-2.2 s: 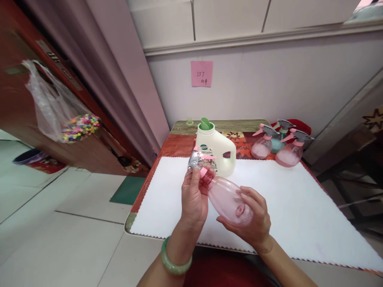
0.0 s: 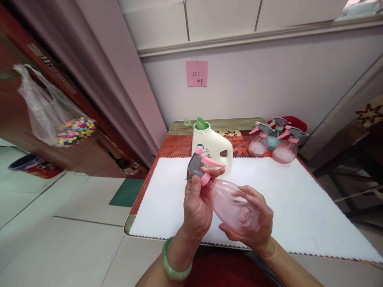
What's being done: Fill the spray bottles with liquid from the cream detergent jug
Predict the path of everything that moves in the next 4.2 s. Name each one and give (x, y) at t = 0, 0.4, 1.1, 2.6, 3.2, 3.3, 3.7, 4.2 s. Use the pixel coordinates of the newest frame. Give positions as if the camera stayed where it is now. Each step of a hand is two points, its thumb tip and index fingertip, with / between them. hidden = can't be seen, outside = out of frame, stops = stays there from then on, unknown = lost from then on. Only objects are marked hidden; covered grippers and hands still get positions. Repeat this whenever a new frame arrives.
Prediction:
pink spray bottle with grey trigger head: (227, 201) (228, 203) (222, 202) (219, 200) (219, 203) (218, 203) (213, 204) (210, 205)
left hand: (196, 174)/(210, 171) (198, 177)/(211, 175) (193, 170)/(203, 172) (193, 171)/(203, 170) (190, 175)/(202, 171) (189, 175)/(201, 172) (182, 171)/(194, 169) (178, 174)/(192, 170)
right hand: (222, 223)/(247, 196) (251, 195)/(221, 202) (222, 227)/(245, 189) (241, 186)/(212, 199) (236, 189)/(208, 213) (237, 187)/(207, 206) (219, 218)/(216, 193) (234, 201)/(209, 200)

